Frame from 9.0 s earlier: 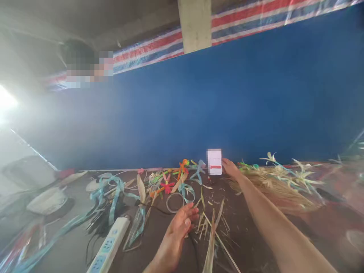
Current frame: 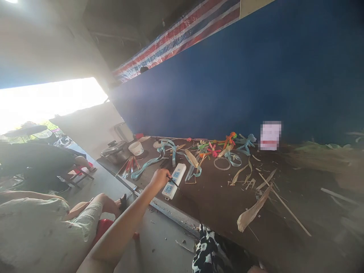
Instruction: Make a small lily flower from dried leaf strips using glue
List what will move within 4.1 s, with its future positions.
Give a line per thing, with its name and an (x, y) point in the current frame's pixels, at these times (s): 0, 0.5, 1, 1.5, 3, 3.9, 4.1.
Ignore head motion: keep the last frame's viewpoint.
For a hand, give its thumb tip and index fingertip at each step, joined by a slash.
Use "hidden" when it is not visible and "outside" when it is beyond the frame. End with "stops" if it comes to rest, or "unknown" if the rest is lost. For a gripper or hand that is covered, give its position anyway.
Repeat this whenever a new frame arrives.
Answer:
wide dried leaf: (254, 210) (254, 210) (254, 210) (256, 204) (215, 172) stops
narrow dried leaf strip: hidden hidden hidden hidden (251, 163) (263, 184) (264, 180)
left hand: (170, 177)/(171, 178) (171, 179)/(173, 179) (191, 176)/(192, 170) (253, 209)/(249, 203) (255, 168)/(254, 168) (267, 187)/(266, 189) (273, 193)/(270, 193)

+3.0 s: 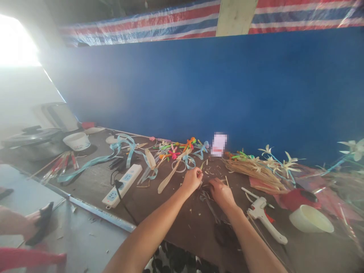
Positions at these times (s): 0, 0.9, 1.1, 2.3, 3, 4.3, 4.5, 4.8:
thin wooden stick: (227, 183) (227, 183) (227, 183) (227, 183) (228, 184) (231, 174) (250, 168) (262, 191)
narrow dried leaf strip: (201, 169) (206, 190) (206, 186) (215, 187) (208, 182) (215, 189) (208, 185) (207, 183)
left hand: (203, 174)/(203, 174) (207, 193)/(207, 194) (210, 198)/(209, 197) (218, 201)/(217, 203) (209, 198)/(207, 198) (210, 204)/(208, 205) (207, 203)/(205, 205) (208, 199)/(205, 199)
right hand: (213, 185)/(209, 184) (209, 202)/(209, 205) (209, 202)/(211, 208) (218, 206)/(218, 216) (227, 198)/(225, 200) (231, 180)/(225, 172) (246, 176)/(243, 170) (230, 190)/(229, 182)

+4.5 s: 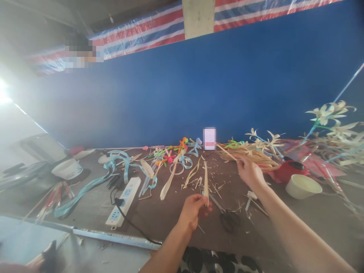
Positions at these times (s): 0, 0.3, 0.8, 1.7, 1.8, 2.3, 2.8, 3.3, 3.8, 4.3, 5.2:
thin wooden stick: (231, 155) (236, 175) stops
narrow dried leaf strip: (206, 180) (204, 179) (211, 178) (208, 179) (208, 179) (201, 181) (197, 179) (200, 180) (199, 181) (200, 183) (201, 183)
right hand: (239, 162)/(235, 157) (227, 180)/(225, 172) (211, 188)/(211, 195) (212, 196)/(212, 198) (211, 197)/(212, 199) (213, 198)/(211, 199) (213, 196)/(211, 196) (211, 197)/(212, 203) (212, 197)/(211, 203) (211, 199)/(212, 204) (211, 203)/(213, 207)

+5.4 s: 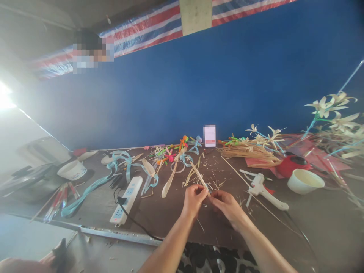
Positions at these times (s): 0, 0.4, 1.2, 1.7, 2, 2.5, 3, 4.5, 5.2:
narrow dried leaf strip: (201, 179) (201, 181) (202, 185) (203, 188) (203, 178) (199, 180) (201, 180) (190, 179) (196, 183)
black-handled scissors: hidden hidden hidden hidden hidden hidden hidden (230, 215) (216, 213)
left hand: (208, 190)/(208, 192) (207, 189)/(206, 192) (206, 186)/(207, 188) (201, 183)/(203, 185) (210, 192)/(212, 195) (208, 189)/(209, 192) (209, 190)/(208, 191) (194, 181)/(193, 182) (201, 184)/(200, 187)
right hand: (211, 198)/(212, 202) (209, 200)/(214, 207) (211, 199)/(214, 206) (211, 199)/(213, 203) (216, 193)/(216, 195) (216, 200)/(211, 195) (212, 195)/(214, 200) (228, 211)/(228, 215) (213, 213)/(212, 213)

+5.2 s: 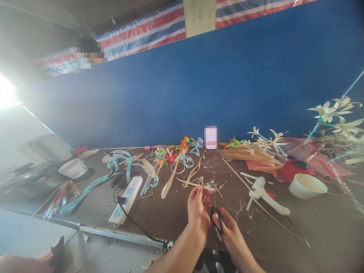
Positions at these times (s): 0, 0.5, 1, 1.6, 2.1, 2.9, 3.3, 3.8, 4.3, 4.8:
narrow dried leaf strip: (196, 185) (198, 188) (198, 187) (209, 178) (213, 182) (216, 184) stops
black-handled scissors: (216, 215) (217, 214) (219, 216) (238, 217) (238, 217) (241, 217) (238, 217) stops
left hand: (202, 186)/(200, 188) (204, 190)/(202, 192) (205, 191)/(204, 192) (207, 191)/(207, 191) (208, 195)/(209, 194) stops
right hand: (213, 216)/(212, 215) (214, 216)/(217, 220) (214, 218)/(220, 222) (232, 223)/(241, 221) (231, 219)/(240, 219) (233, 218)/(241, 220) (231, 217)/(240, 219) (230, 215)/(238, 218) stops

